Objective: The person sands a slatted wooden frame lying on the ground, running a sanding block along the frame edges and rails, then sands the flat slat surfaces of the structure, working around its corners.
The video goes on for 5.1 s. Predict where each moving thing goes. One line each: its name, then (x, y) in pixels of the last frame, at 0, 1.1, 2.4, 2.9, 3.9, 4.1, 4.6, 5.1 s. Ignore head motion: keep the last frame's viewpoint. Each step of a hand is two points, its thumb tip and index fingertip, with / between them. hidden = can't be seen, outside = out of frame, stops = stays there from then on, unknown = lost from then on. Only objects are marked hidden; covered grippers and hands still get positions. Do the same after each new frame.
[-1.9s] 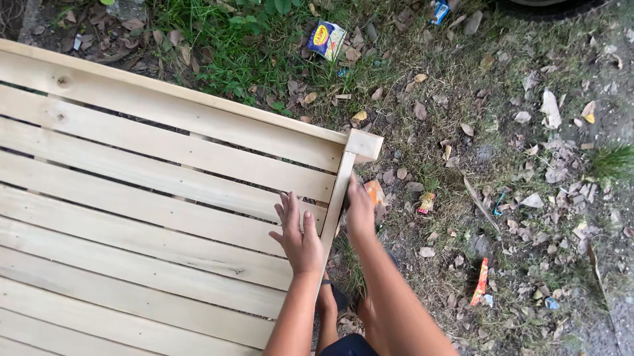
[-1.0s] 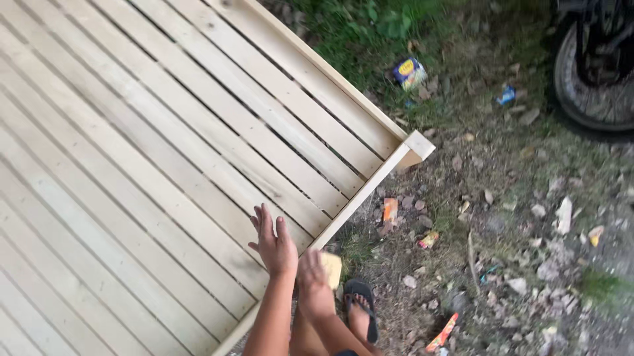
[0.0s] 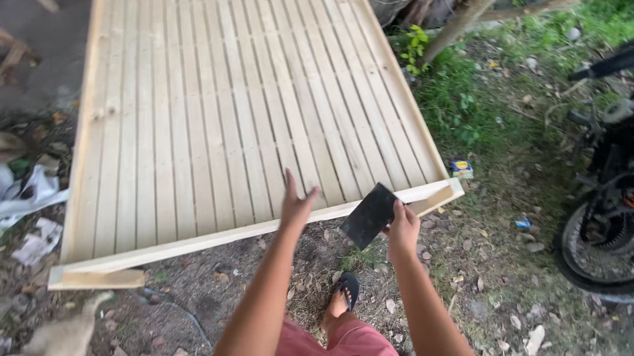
sandpaper sheet, black with tan backing: (369, 215) (145, 266) (47, 237) (92, 202) (148, 149) (145, 136) (145, 159) (142, 160)
left hand: (321, 183)/(285, 162) (126, 267)/(128, 260) (11, 225)/(19, 216) (50, 189)/(51, 173) (114, 155)/(108, 141) (112, 133)/(97, 120) (120, 119)/(100, 110) (121, 122)/(116, 126)
right hand: (399, 199)/(388, 202) (139, 256)/(136, 249) (45, 217)/(47, 220) (99, 190)/(120, 189) (139, 147)/(162, 140) (132, 142)/(147, 129) (131, 156)/(142, 141) (135, 158)/(145, 143)

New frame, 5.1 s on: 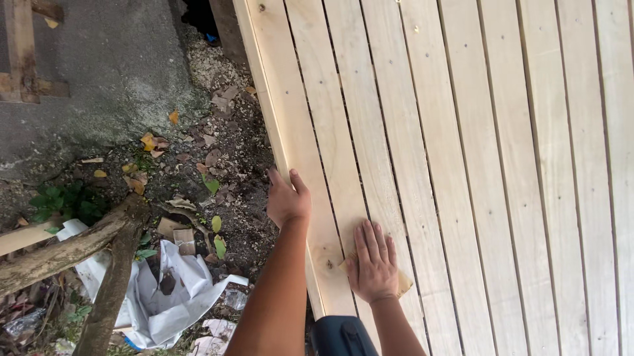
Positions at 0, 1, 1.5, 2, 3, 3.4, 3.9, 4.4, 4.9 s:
sandpaper sheet, black with tan backing: (377, 275) (377, 234) (360, 239) (380, 225) (354, 154) (360, 182) (366, 189) (368, 189) (362, 179)
left hand: (294, 170)/(277, 171) (292, 172)/(274, 170) (295, 184)/(291, 192) (297, 184)/(294, 191) (298, 189)/(294, 195) (301, 187)/(296, 194) (296, 195)/(284, 193) stops
right hand: (351, 258)/(360, 227) (343, 216)/(352, 185) (346, 249)/(366, 202) (363, 212)/(375, 185) (336, 166)/(326, 139) (344, 195)/(335, 174) (352, 199)/(342, 180) (352, 201)/(343, 183) (341, 191)/(333, 173)

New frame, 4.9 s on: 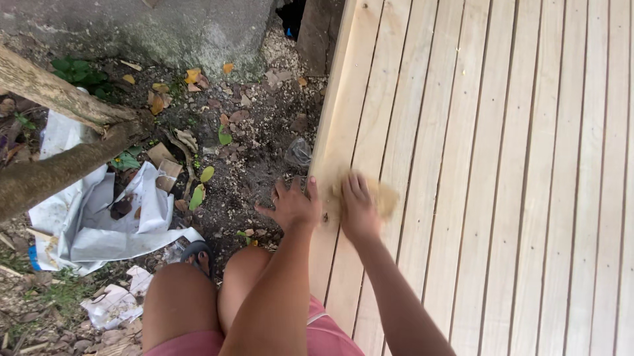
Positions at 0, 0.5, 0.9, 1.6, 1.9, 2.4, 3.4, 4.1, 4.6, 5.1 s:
sandpaper sheet, black with tan backing: (369, 196) (354, 194) (353, 216) (361, 149) (363, 194) (385, 115) (370, 63) (369, 121) (364, 142) (378, 75)
left hand: (311, 180)/(295, 178) (307, 179)/(297, 175) (307, 179)/(298, 175) (307, 186)/(298, 180) (307, 186)/(295, 180) (319, 160)/(302, 158) (306, 162)/(290, 154) (309, 161)/(293, 155) stops
right hand: (347, 199)/(346, 180) (331, 202)/(329, 181) (329, 229)/(326, 206) (338, 155)/(336, 130) (342, 205)/(339, 185) (366, 119)/(364, 93) (344, 70)/(342, 54) (337, 122)/(337, 98) (332, 155)/(331, 132) (344, 75)/(339, 51)

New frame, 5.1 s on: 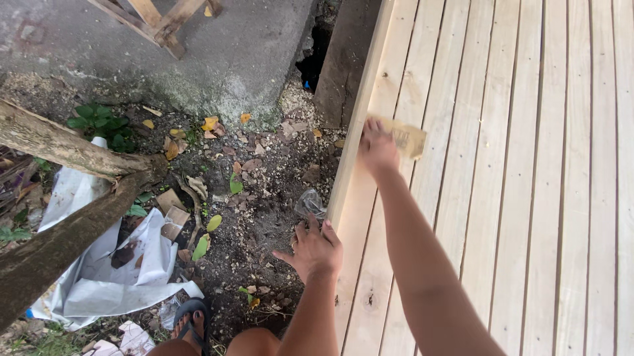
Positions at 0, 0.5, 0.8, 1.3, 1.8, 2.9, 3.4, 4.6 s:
sandpaper sheet, black with tan backing: (396, 137) (374, 256) (397, 138) (372, 261) (395, 175) (352, 248) (347, 258) (346, 174)
left hand: (325, 225)/(308, 215) (326, 224)/(311, 217) (324, 224)/(311, 216) (326, 224)/(314, 217) (328, 224)/(315, 215) (382, 269)/(363, 231) (363, 285)/(368, 251) (373, 179)/(364, 156)
right hand: (362, 135)/(358, 112) (341, 274)/(336, 249) (363, 140)/(364, 110) (345, 295)/(341, 265) (362, 190)/(363, 166) (418, 245)/(436, 221) (414, 247)/(433, 223) (413, 256)/(435, 230)

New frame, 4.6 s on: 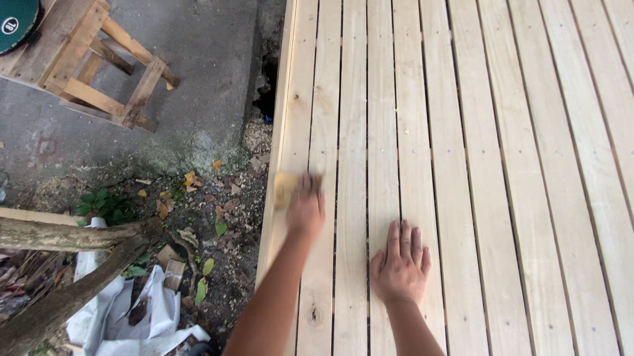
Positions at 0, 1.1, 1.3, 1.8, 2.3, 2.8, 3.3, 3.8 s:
sandpaper sheet, black with tan backing: (298, 190) (311, 180) (316, 292) (312, 152) (312, 292) (323, 177) (313, 223) (313, 283)
left hand: (324, 187)/(312, 168) (331, 191)/(326, 167) (332, 311)/(331, 278) (334, 156)/(326, 138) (329, 310)/(327, 283) (343, 193)/(339, 168) (325, 242)/(327, 215) (331, 298)/(326, 268)

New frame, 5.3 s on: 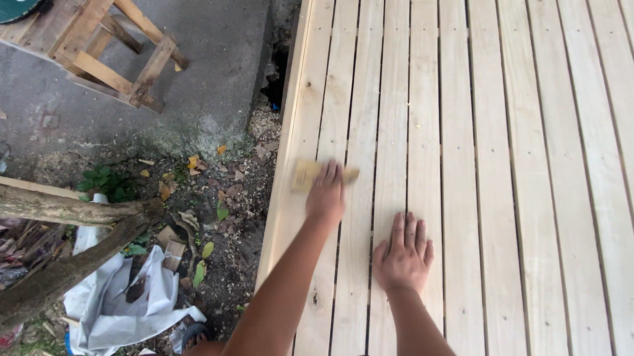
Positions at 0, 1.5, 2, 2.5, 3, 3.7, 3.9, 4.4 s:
sandpaper sheet, black with tan backing: (323, 176) (307, 159) (302, 251) (321, 142) (302, 277) (333, 168) (323, 289) (339, 128)
left hand: (341, 183)/(339, 161) (317, 164)/(308, 146) (311, 277)/(311, 243) (340, 152)/(333, 133) (317, 298)/(317, 268) (349, 192)/(345, 166) (341, 312)/(337, 280) (356, 142)/(351, 121)

